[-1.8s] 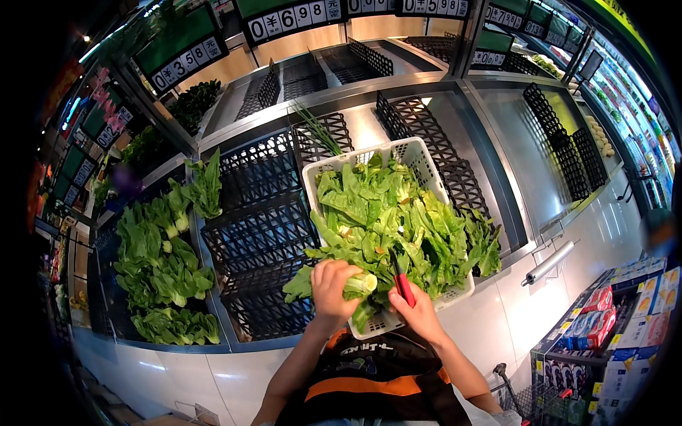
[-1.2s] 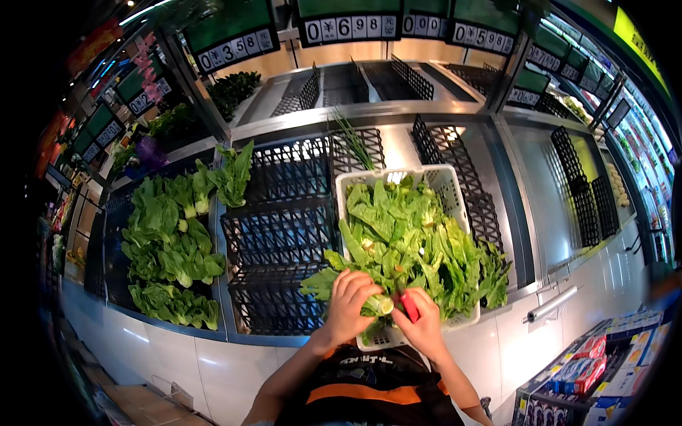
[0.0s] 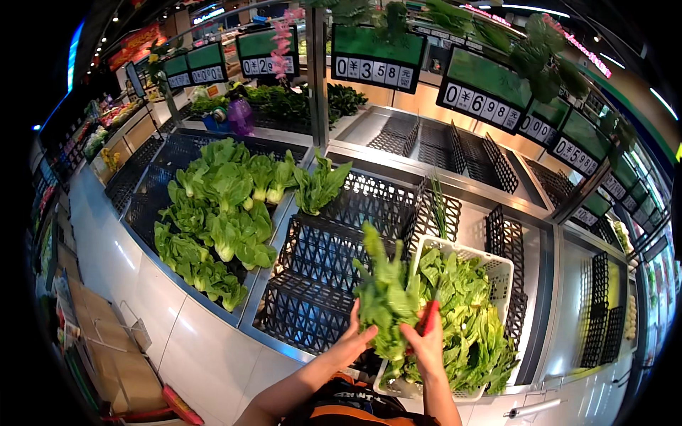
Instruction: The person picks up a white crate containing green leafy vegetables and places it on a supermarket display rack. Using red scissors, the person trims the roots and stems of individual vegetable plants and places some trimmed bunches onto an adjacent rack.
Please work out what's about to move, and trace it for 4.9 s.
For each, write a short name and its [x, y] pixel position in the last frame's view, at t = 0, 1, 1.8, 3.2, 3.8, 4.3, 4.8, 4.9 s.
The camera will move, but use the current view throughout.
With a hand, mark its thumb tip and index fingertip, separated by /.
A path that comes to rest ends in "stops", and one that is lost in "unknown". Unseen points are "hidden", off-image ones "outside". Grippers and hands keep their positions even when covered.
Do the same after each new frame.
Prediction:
red-handled scissors: [432, 312] [455, 381] [466, 392] [459, 372] [457, 369] [454, 368] [454, 363] [452, 362]
green lettuce bunch: [387, 298] [342, 199] [344, 191] stops
green lettuce bunch: [422, 341] [422, 341] [422, 341] [419, 339] [434, 341] [436, 346] stops
left hand: [376, 327]/[358, 304] [341, 204]/[328, 191] [358, 219]/[357, 193] [406, 363]/[407, 347] [422, 376]/[422, 349] [434, 368]/[430, 345] [410, 350]/[408, 337] [410, 351]/[408, 337]
right hand: [401, 326]/[420, 308] [435, 379]/[446, 375] [450, 391]/[454, 391] [445, 376]/[450, 373] [436, 371]/[450, 365] [435, 368]/[449, 366] [431, 366]/[449, 363] [429, 364]/[451, 360]

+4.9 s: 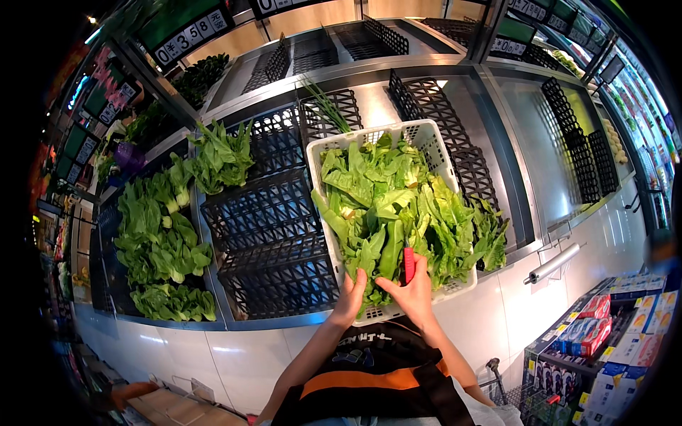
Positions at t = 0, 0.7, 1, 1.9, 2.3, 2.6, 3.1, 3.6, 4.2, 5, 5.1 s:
red-handled scissors: [409, 262] [427, 265] [431, 262] [427, 240] [425, 228] [443, 240] [418, 267] [405, 279] [409, 280] [456, 267] [455, 265]
green lettuce bunch: [382, 256] [379, 257] [384, 254] [385, 222] [377, 225] [378, 237] [372, 242] [365, 243] [371, 245] [360, 244] [360, 243]
left hand: [359, 269]/[354, 254] [342, 268]/[350, 253] [348, 270]/[356, 267] [368, 267]/[364, 239] [377, 269]/[386, 256] [367, 264]/[382, 251] [352, 263]/[377, 254] [360, 284]/[370, 267] [351, 271]/[370, 257] [338, 266]/[359, 254] [339, 265]/[360, 253]
right hand: [383, 277]/[407, 260] [404, 269]/[416, 248] [410, 275]/[429, 249] [422, 238]/[424, 221] [416, 228]/[416, 226] [422, 245]/[432, 240] [392, 280]/[405, 269] [384, 289]/[398, 274] [392, 284]/[400, 276] [444, 264]/[446, 265] [440, 266]/[442, 268]

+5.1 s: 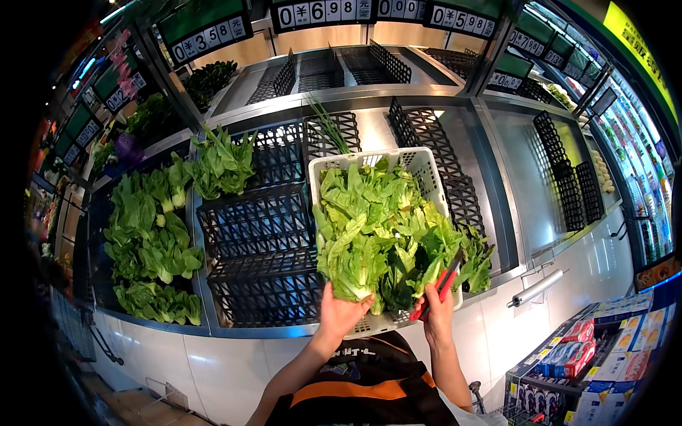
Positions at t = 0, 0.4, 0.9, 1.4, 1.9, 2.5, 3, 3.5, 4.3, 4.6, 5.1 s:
red-handled scissors: [442, 283] [409, 284] [413, 288] [424, 284] [421, 290] [404, 294] [402, 318] [505, 266] [415, 284] [407, 273] [403, 262]
green lettuce bunch: [353, 260] [357, 261] [375, 264] [387, 254] [395, 253] [378, 249] [370, 247] [368, 258] [373, 241] [377, 237] [361, 227]
loose green lettuce leaf: hidden hidden hidden hidden hidden hidden [417, 276] [507, 243] [481, 254] hidden hidden
left hand: [331, 279]/[351, 269] [338, 283]/[359, 275] [359, 290]/[360, 271] [381, 289]/[359, 255] [393, 292]/[364, 264] [367, 284]/[350, 267] [370, 280]/[354, 266] [359, 282]/[352, 262] [381, 290]/[348, 259] [362, 283]/[357, 263] [352, 275]/[371, 266]
right hand: [428, 284]/[430, 286] [390, 292]/[398, 291] [390, 295]/[399, 286] [399, 291]/[407, 283] [400, 288]/[405, 289] [382, 295]/[387, 293] [402, 293]/[405, 295] [487, 268]/[495, 265] [391, 288]/[406, 281] [396, 268]/[399, 259] [387, 262]/[393, 240]

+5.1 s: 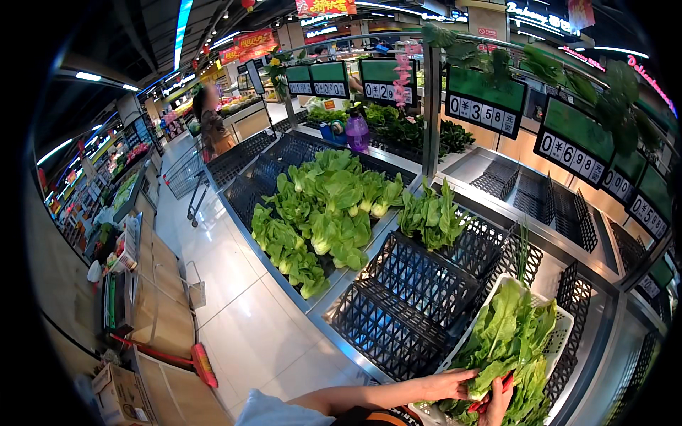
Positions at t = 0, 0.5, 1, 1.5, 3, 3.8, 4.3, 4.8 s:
red-handled scissors: [501, 387] [510, 394] [493, 392] [495, 389] [515, 413] [487, 388] [487, 395] [493, 391]
green lettuce bunch: [501, 343] [492, 349] [492, 351] [493, 354] [478, 343] [480, 344] [479, 351] [471, 343]
left hand: [470, 370]/[484, 373] [465, 367]/[474, 366] [468, 375]/[474, 363] [468, 369]/[475, 361] [459, 358]/[466, 359] [463, 378]/[463, 358] [462, 374]/[465, 356] [454, 367]/[466, 352]
right hand: [495, 379]/[507, 368] [500, 385]/[502, 389] [481, 385]/[488, 383] [481, 386]/[481, 389] [518, 402]/[521, 400] [471, 380]/[477, 387] [483, 383]/[484, 388] [484, 383]/[485, 384]

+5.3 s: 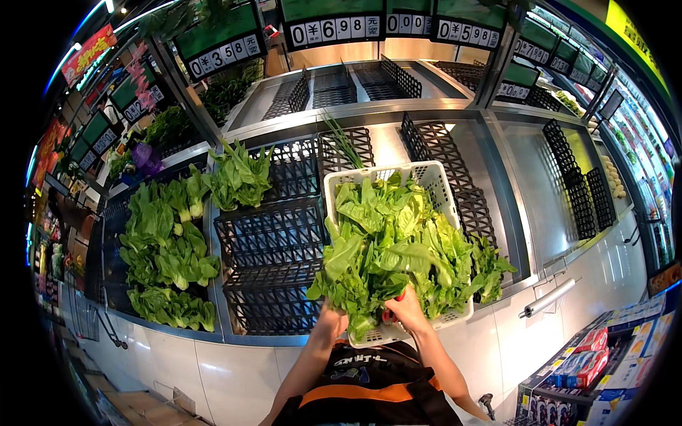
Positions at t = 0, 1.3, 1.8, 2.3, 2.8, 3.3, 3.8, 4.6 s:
red-handled scissors: [396, 301] [494, 278] [484, 282] [407, 295] [413, 299] [419, 306] [407, 305] [410, 303]
green lettuce bunch: [355, 272] [336, 266] [360, 266] [373, 263] [374, 273] [379, 277] [382, 272] [379, 267]
loose green lettuce leaf: [410, 259] [497, 252] [489, 255] hidden hidden hidden hidden hidden
left hand: [345, 295]/[348, 278] [337, 298]/[341, 276] [373, 305]/[369, 282] [369, 304]/[364, 272] [342, 262]/[343, 253] [329, 265]/[346, 258] [365, 295]/[373, 281] [380, 295]/[364, 268]
right hand: [379, 299]/[383, 289] [484, 284]/[496, 276] [469, 277]/[474, 266] [382, 300]/[393, 288] [389, 305]/[404, 288] [400, 308]/[407, 290] [396, 299]/[400, 299] [387, 312]/[393, 300]

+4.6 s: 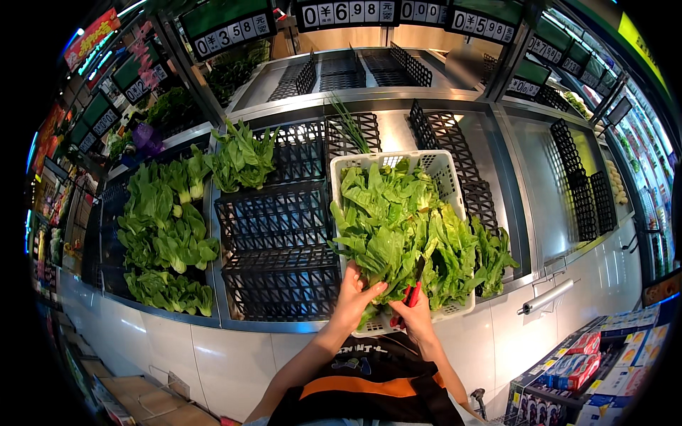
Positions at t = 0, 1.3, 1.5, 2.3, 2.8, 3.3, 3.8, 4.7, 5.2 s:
red-handled scissors: [412, 293] [454, 305] [459, 316] [430, 306] [451, 311] [446, 307] [461, 306] [422, 275] [406, 289]
green lettuce bunch: [384, 256] [281, 145] [288, 156] stops
green lettuce bunch: hidden [385, 272] [385, 272] [385, 272] [385, 272] [383, 273] [397, 271] [377, 225] [363, 241]
left hand: [384, 285]/[368, 256] [288, 157]/[262, 156] [290, 168]/[271, 168] [304, 209]/[302, 198] [406, 313]/[395, 282] [407, 298]/[389, 275] [397, 288]/[392, 270] [357, 274]/[373, 264] [355, 270]/[373, 261]
right hand: [389, 302]/[395, 289] [438, 296]/[444, 288] [446, 308]/[455, 303] [414, 304]/[418, 299] [439, 308]/[441, 305] [434, 306]/[435, 301] [449, 303]/[449, 298] [395, 276]/[408, 259] [381, 291]/[394, 265]

